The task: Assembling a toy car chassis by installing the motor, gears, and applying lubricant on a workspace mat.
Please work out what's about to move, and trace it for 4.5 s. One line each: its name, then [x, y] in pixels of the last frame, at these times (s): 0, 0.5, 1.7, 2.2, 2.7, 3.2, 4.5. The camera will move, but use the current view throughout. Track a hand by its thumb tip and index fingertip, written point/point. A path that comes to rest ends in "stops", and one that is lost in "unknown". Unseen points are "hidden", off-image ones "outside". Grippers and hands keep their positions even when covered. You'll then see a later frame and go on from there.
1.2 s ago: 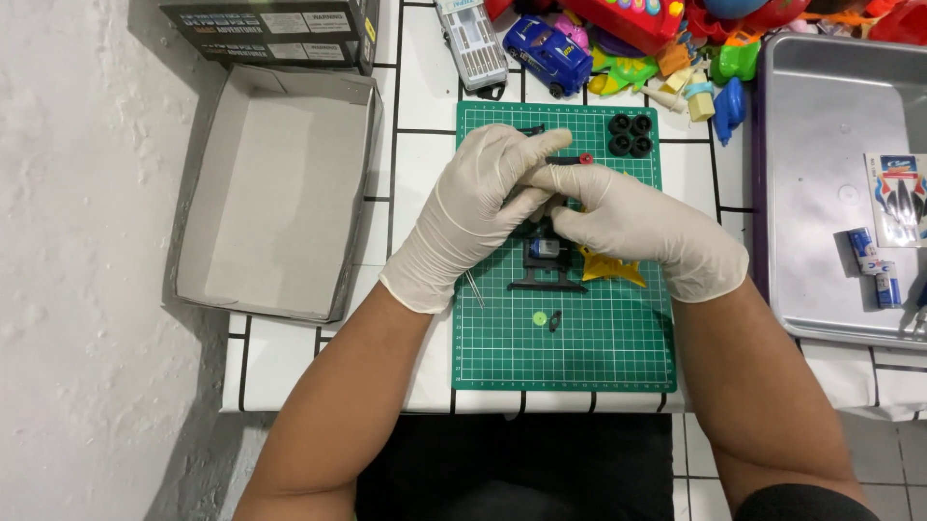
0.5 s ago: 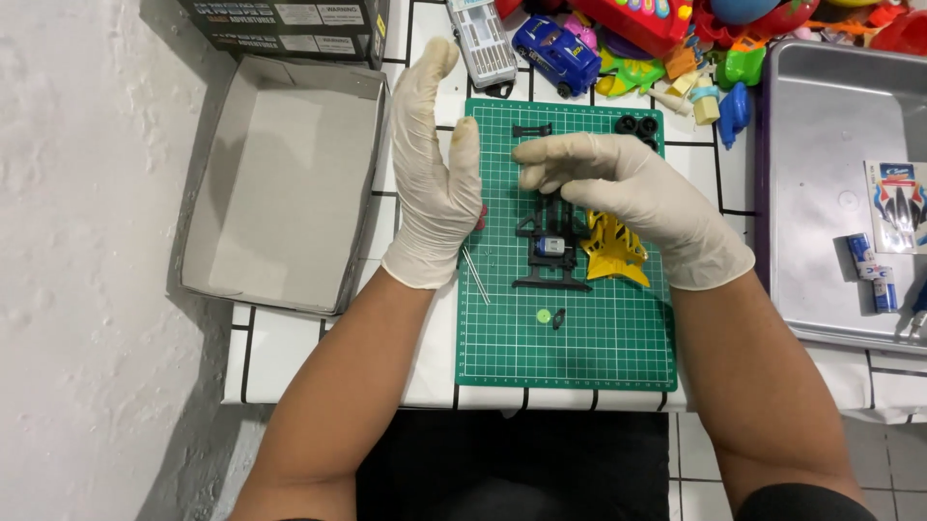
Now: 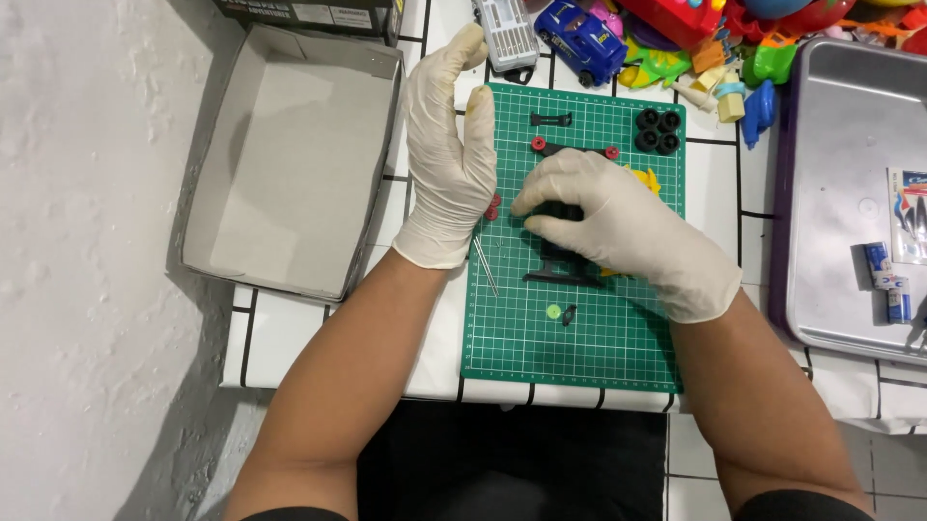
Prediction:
left hand: [478, 94]/[469, 34] [480, 93]/[473, 38] [516, 121]/[519, 80] [558, 183]/[515, 99] stops
right hand: [525, 227]/[514, 218] [509, 240]/[507, 239] [566, 110]/[561, 110] [541, 127]/[536, 127] [532, 134]/[530, 135] [535, 136]/[533, 136] [545, 138]/[543, 131]

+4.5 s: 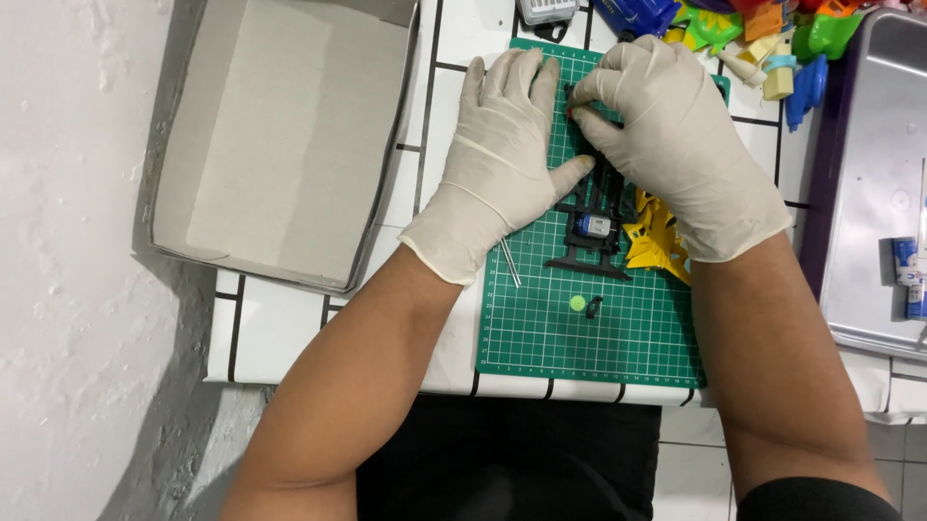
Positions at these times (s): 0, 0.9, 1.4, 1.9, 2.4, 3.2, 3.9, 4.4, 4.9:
right hand: [582, 109]/[580, 101] [575, 111]/[578, 105] [579, 108]/[576, 104] [579, 108]/[579, 101] [579, 107]/[584, 97] [583, 107]/[575, 102] [581, 110]/[582, 102] [659, 88]/[648, 81] [616, 168]/[621, 136]

